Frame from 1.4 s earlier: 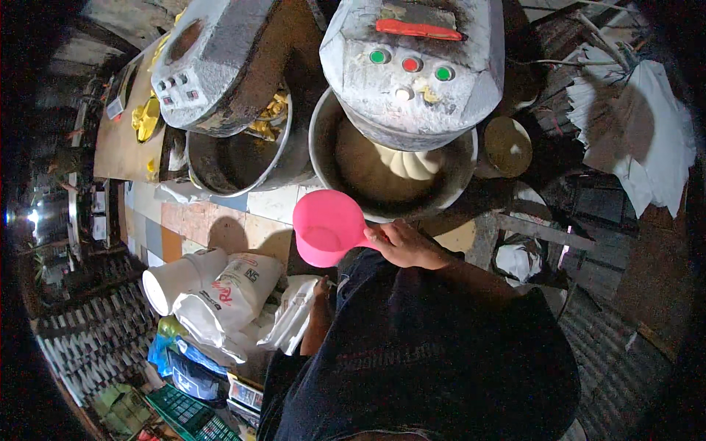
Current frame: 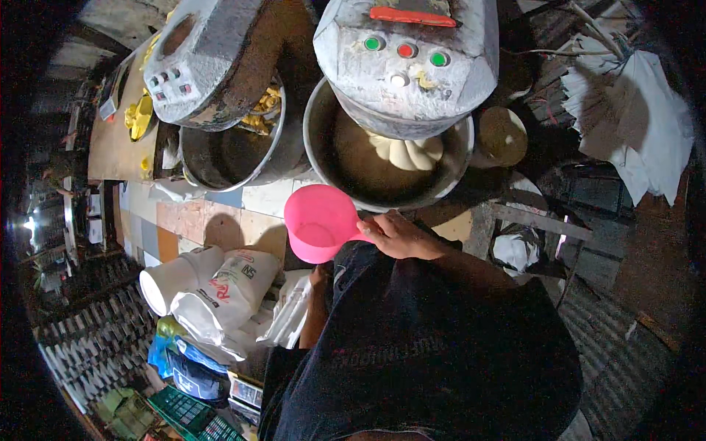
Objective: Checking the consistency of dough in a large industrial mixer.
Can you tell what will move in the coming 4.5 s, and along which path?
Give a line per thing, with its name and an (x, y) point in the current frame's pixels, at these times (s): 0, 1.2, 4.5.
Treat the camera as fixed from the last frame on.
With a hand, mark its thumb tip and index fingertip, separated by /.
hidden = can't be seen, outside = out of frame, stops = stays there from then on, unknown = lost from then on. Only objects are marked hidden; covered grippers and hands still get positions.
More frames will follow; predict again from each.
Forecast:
pink plastic dipper: (322, 223) (333, 209) hidden
left hand: (327, 260)/(325, 258) (327, 261)/(322, 255) (239, 178)/(225, 191)
right hand: (364, 228)/(371, 226) (375, 212)/(376, 223) (346, 140)/(348, 138)

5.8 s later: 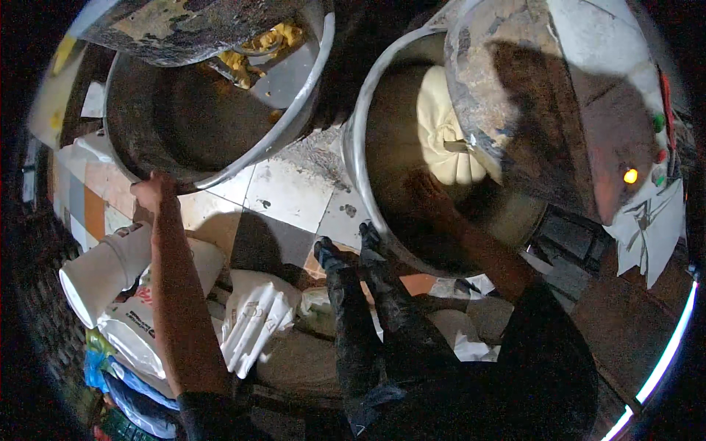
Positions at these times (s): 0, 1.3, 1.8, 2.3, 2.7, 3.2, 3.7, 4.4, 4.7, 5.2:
small piece of dough: hidden (491, 214) (469, 239) (451, 205) hidden hidden hidden hidden hidden hidden
left hand: (183, 138)/(168, 154) (167, 147)/(154, 157) (165, 140)/(154, 157) (167, 141)/(151, 153) (166, 133)/(157, 147) (163, 146)/(147, 159) (184, 147)/(166, 158) (187, 131)/(181, 132) (209, 180)/(190, 187) (267, 257)/(269, 260)
right hand: (441, 195)/(441, 175) (501, 209)/(491, 183) (476, 214)/(453, 219) (450, 217)/(450, 201) (441, 166)/(452, 140) (421, 199)/(431, 165) (412, 217)/(410, 210) unknown

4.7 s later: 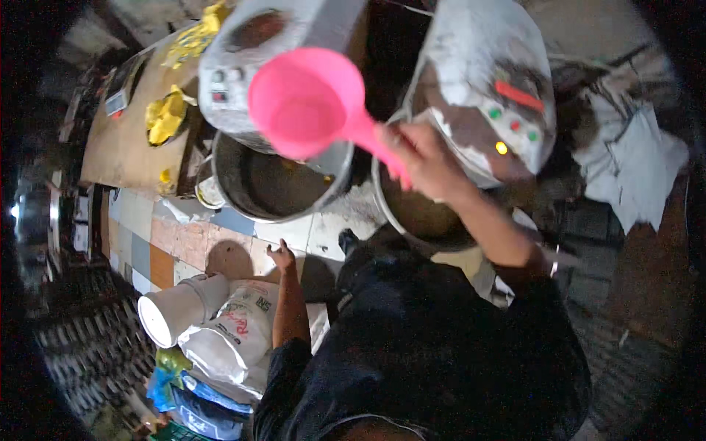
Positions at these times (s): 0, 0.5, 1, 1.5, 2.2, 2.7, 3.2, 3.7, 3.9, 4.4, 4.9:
pink plastic dipper: (309, 101) (373, 241) (394, 236) (399, 232) (395, 234) (393, 233) (392, 234) (391, 233) (394, 231) (390, 235) (388, 235)
left hand: (281, 235)/(265, 243) (324, 288)/(325, 292) (331, 288)/(330, 290) (334, 290)/(328, 288) (331, 288)/(327, 286) (329, 284)/(327, 283) (334, 291)/(329, 286) (337, 291)/(332, 284) (337, 291)/(334, 284) (338, 290)/(334, 292) (335, 286)/(340, 285)
right hand: (381, 127)/(384, 155) (435, 265)/(435, 261) (452, 250)/(437, 255) (459, 240)/(450, 262) (454, 239)/(449, 263) stops

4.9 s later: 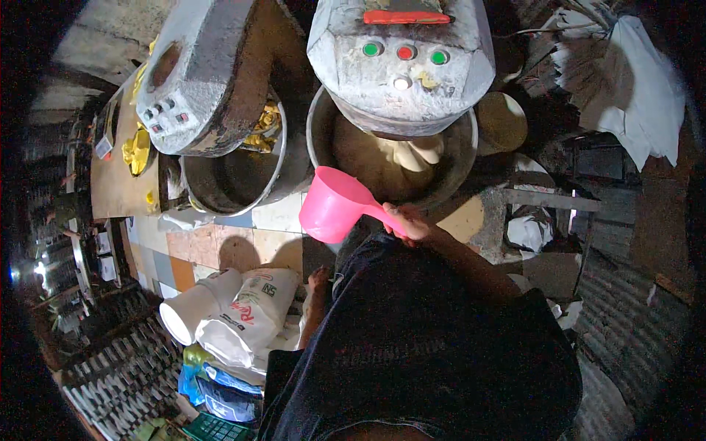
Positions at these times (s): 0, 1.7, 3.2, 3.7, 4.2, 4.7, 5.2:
pink plastic dipper: (334, 204) (531, 203) hidden hidden hidden hidden hidden
left hand: (321, 260)/(327, 259) (375, 283)/(375, 281) (391, 284)/(389, 276) (414, 270)/(415, 264) (411, 306)/(392, 278) (388, 343)/(373, 301) (392, 340)/(390, 295)
right hand: (386, 201)/(392, 228) (543, 230)/(526, 233) (488, 215)/(489, 208) (448, 234)/(442, 229) (433, 317)/(407, 302) (422, 339)/(393, 317) (410, 345)/(387, 312)

